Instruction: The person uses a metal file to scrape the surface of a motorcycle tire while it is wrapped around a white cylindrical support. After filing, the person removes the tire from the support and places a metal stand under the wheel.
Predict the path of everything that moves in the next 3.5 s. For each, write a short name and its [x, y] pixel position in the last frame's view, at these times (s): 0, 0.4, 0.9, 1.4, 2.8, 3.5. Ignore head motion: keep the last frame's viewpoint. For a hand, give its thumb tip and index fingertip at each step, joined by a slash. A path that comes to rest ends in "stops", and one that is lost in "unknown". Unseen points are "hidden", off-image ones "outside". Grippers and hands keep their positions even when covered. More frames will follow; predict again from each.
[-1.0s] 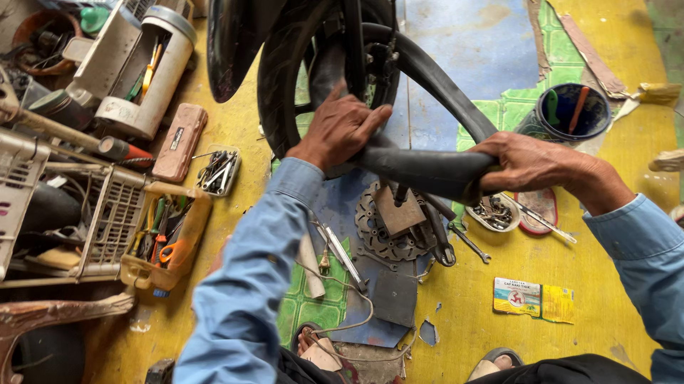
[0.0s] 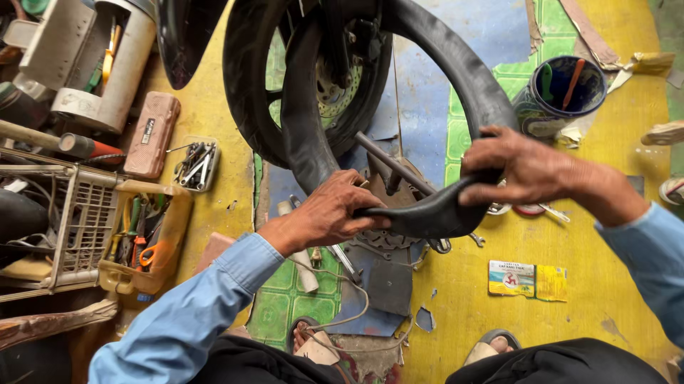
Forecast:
black rubber inner tube: [433, 217] [396, 164] [374, 82] [353, 93] [377, 118] [380, 124]
metal press stand with brake disc base: [393, 197] [393, 197] [372, 201] [380, 188] [391, 182] [391, 182]
dark square pad: [390, 288] [390, 288] [390, 288] [390, 288] [391, 281] [382, 182]
left hand: [382, 228]/[378, 218] [374, 167]/[372, 180] [346, 70]/[367, 75] [324, 88]/[345, 89] [358, 104]/[372, 114] [362, 103]/[372, 110]
right hand: [468, 203]/[474, 192] [544, 113]/[535, 115] [388, 165]/[397, 158] [421, 137]/[431, 133] [406, 278]/[411, 257] [420, 310]/[393, 298]

